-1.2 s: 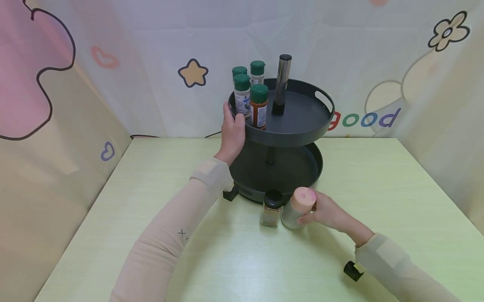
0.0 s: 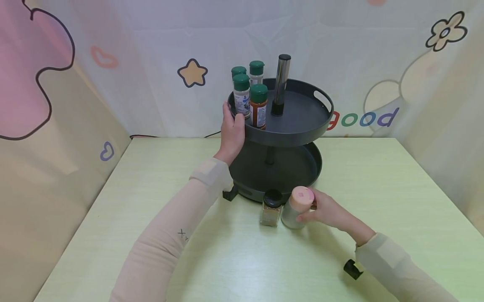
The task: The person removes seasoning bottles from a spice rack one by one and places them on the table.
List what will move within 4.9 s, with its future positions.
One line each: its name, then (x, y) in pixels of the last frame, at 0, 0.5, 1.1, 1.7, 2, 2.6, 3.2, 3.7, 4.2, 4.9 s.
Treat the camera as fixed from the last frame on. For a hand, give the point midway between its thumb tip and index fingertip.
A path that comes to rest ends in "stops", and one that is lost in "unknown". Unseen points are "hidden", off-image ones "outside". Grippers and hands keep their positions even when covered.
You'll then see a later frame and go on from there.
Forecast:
right hand: (295, 200) (297, 194) (298, 190) (299, 189) (299, 189) (300, 190) (302, 187) (302, 183) (304, 175) (308, 165)

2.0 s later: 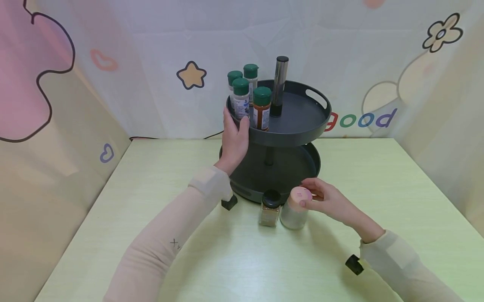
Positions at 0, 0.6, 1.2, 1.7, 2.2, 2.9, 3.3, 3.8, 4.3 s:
left hand: (238, 114) (231, 109) (230, 103) (232, 104) (234, 105) (235, 107) unknown
right hand: (298, 190) (299, 190) (301, 187) (300, 183) (302, 175) (306, 165) (308, 158) (308, 151) (311, 142)

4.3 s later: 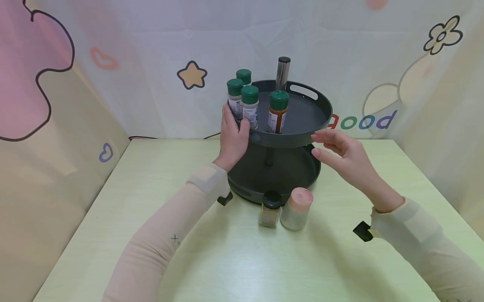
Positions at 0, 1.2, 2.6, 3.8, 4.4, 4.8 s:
right hand: (310, 143) (298, 121) (279, 112) (275, 119) stops

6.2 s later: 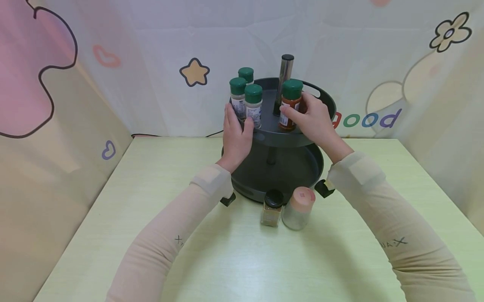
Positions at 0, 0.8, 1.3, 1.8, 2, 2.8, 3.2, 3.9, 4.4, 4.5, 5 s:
red spice bottle with green cap: (290, 105) (294, 102) (296, 101) (300, 100) (301, 99) (312, 106) (318, 113) (324, 126) (327, 136) (328, 137) (332, 144)
right hand: (284, 106) (288, 103) (291, 101) (294, 99) (295, 98) (304, 105) (310, 111) (317, 125) (320, 136) (320, 137) (323, 143)

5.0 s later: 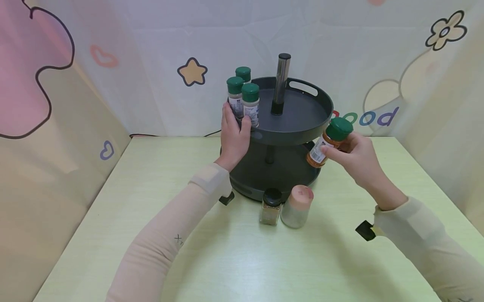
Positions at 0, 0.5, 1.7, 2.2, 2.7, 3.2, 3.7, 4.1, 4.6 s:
red spice bottle with green cap: (329, 143) (330, 151) (331, 164) (332, 168) (331, 172) (328, 179) (327, 185) (325, 189) (323, 195)
right hand: (320, 142) (322, 149) (322, 162) (324, 168) (323, 173) (321, 178) (319, 186) (317, 190) (315, 195)

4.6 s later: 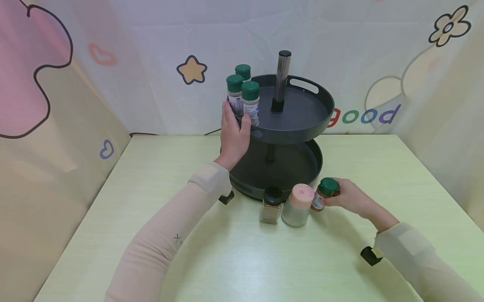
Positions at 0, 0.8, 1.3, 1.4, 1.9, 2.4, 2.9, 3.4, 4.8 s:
left hand: (238, 109) (238, 109) (238, 109) (238, 109) (239, 108) (239, 108) (240, 108) (241, 111) (223, 99)

